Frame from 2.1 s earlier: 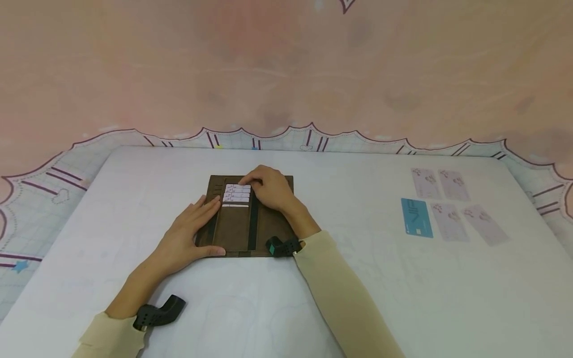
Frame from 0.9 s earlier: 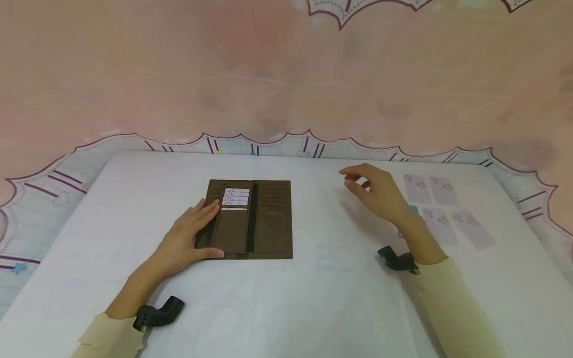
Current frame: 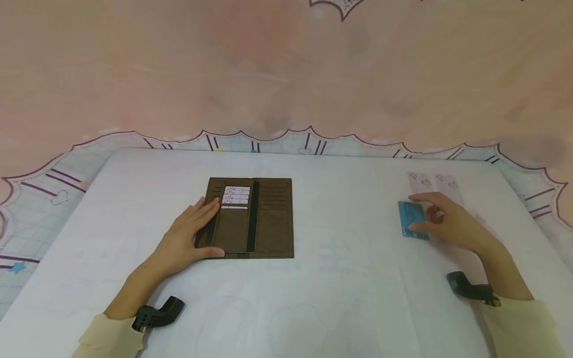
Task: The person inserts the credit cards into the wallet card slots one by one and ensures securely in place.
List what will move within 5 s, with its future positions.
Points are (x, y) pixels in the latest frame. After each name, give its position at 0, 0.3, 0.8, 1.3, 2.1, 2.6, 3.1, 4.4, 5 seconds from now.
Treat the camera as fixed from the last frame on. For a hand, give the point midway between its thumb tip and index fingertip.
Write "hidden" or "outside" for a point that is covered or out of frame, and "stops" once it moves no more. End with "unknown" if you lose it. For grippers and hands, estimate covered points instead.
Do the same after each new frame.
blue credit card: (413, 220) (413, 219) (413, 218) (413, 217) (413, 217) (414, 217) (413, 217) (402, 202) (364, 181)
right hand: (403, 214) (403, 218) (400, 218) (400, 218) (400, 217) (400, 217) (399, 216) (400, 191) (362, 170)

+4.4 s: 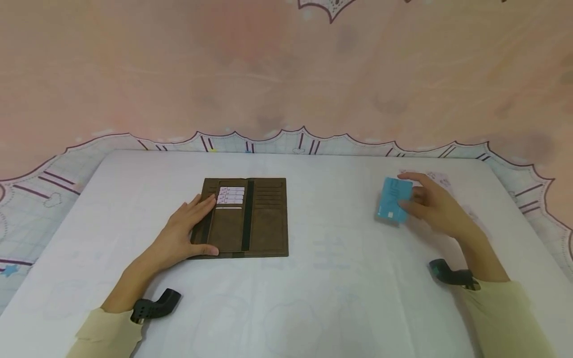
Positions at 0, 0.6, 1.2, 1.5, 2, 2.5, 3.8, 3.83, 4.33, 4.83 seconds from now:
blue credit card: (394, 200) (356, 179) (314, 175) (295, 179) (275, 182) (273, 186) (268, 195) (268, 196) (268, 199) (267, 202)
right hand: (393, 189) (355, 169) (312, 166) (294, 168) (275, 172) (272, 176) (265, 189) (265, 189) (264, 194) (264, 199)

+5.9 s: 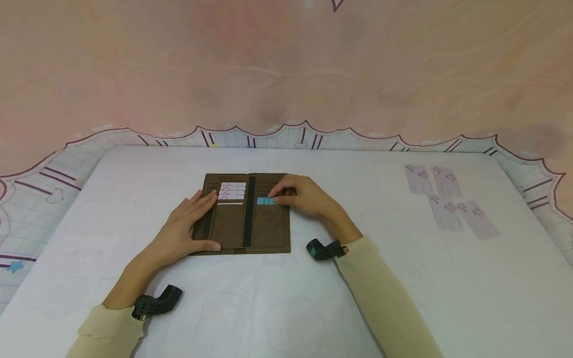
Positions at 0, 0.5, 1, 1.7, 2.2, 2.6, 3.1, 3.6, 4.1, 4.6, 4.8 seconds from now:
right hand: (267, 198) (267, 200) (267, 200) (266, 201) (267, 201) (266, 201) (290, 180) (377, 160) (407, 168) stops

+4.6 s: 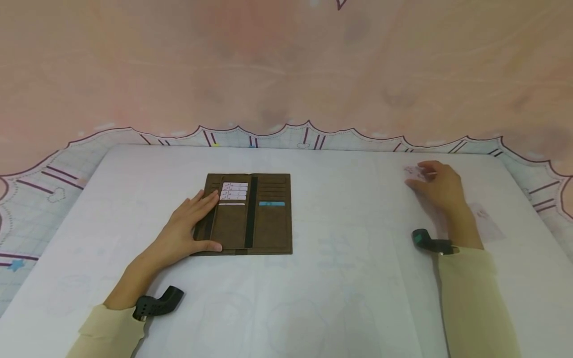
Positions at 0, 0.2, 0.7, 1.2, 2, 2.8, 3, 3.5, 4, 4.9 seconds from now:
pale pink patterned card: (418, 180) (418, 180) (417, 179) (418, 179) (418, 179) (419, 177) (417, 178) (384, 164) (347, 161) (298, 166)
right hand: (407, 171) (408, 171) (407, 170) (408, 170) (407, 170) (415, 163) (414, 161) (382, 149) (345, 146) (300, 152)

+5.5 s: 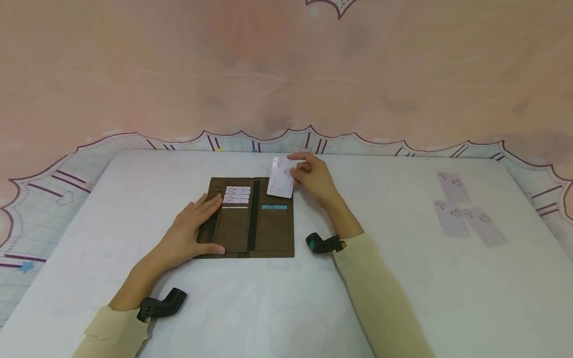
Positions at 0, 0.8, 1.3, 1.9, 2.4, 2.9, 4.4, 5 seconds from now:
pale pink patterned card: (282, 177) (276, 185) (278, 186) (283, 186) (280, 189) (278, 189) (274, 195) (274, 196)
right hand: (284, 165) (275, 171) (280, 174) (288, 178) (285, 180) (282, 179) (273, 188) (273, 192)

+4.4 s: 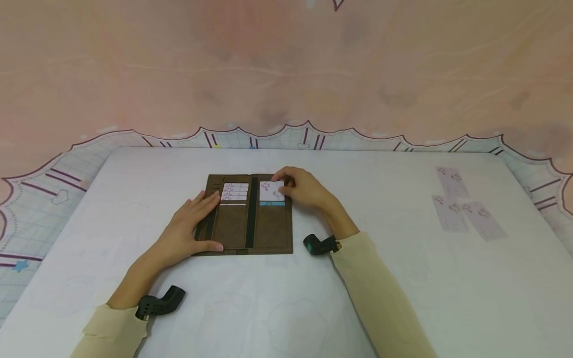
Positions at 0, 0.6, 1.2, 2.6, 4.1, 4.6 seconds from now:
right hand: (271, 185) (271, 189) (271, 191) (271, 195) stops

